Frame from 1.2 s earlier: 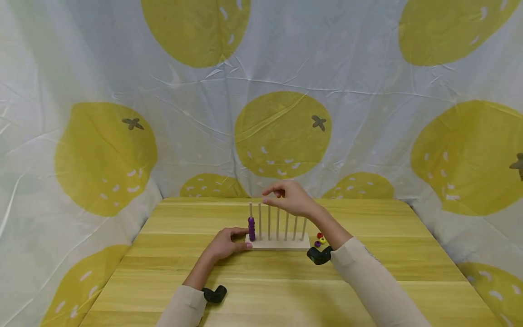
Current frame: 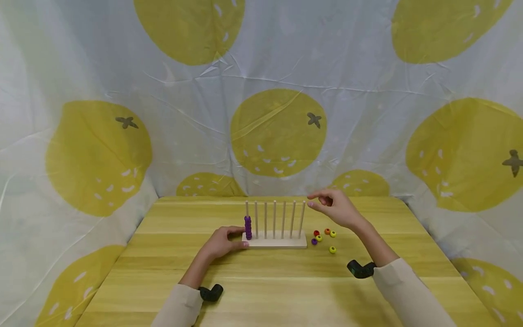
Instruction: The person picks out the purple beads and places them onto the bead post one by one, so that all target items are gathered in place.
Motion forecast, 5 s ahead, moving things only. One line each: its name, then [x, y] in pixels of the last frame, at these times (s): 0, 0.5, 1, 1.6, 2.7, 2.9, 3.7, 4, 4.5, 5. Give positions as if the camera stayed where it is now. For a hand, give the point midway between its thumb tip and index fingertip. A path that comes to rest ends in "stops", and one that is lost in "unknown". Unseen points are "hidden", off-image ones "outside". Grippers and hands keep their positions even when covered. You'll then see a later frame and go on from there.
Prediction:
purple bead: [314, 242] [314, 242] [314, 242] [314, 242] [314, 241] [316, 239] [318, 224] [318, 215] [315, 199] [299, 194]
right hand: [303, 203] [311, 221] [311, 232] [309, 241] [309, 243] [310, 240] [312, 227] [313, 219] [310, 202] [293, 198]

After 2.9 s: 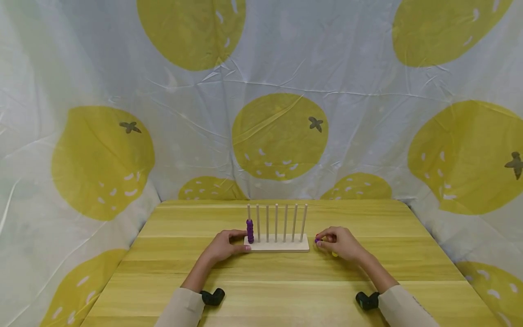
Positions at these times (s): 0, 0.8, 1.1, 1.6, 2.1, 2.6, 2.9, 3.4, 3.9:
purple bead: [318, 242] [320, 227] [320, 218] [317, 202] [301, 197] [285, 196] [277, 197] [261, 201] [250, 201]
right hand: [312, 243] [314, 230] [314, 221] [312, 205] [295, 200] [279, 199] [271, 200] [255, 203] [244, 204]

